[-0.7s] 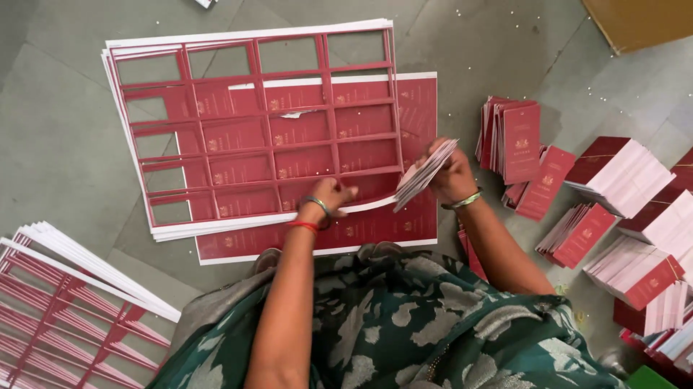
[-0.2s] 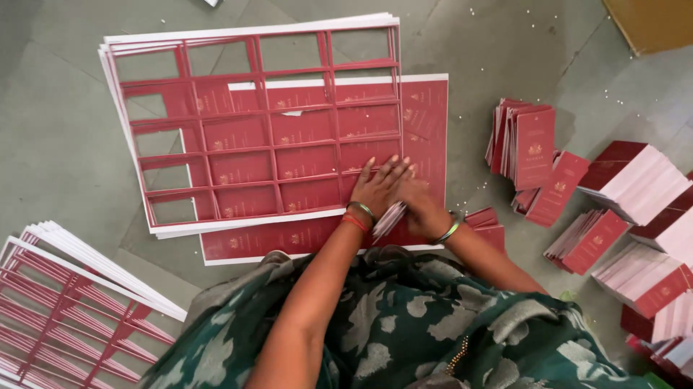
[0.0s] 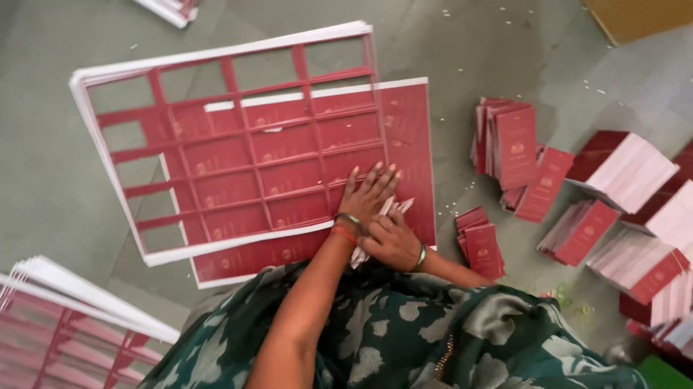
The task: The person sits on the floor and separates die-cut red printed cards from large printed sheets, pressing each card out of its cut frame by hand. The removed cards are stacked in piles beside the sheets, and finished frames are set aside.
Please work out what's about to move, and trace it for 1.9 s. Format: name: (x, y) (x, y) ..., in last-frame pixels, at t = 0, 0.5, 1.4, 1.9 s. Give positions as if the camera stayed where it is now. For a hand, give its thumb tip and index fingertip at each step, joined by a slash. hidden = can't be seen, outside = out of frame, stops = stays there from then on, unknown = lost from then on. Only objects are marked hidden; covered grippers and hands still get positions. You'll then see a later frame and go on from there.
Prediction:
stack of red and white cut-out sheet frames: (240, 140) (240, 140) (197, 120) (72, 141)
bunch of red printed cards: (381, 225) (424, 145) (384, 146) (378, 173)
left hand: (388, 201)/(399, 172) (385, 201)/(388, 171) (284, 144)/(278, 124) (85, 212)/(97, 173)
right hand: (367, 246)/(362, 240) (443, 148)/(435, 121) (380, 143)/(378, 121) (376, 170)/(370, 153)

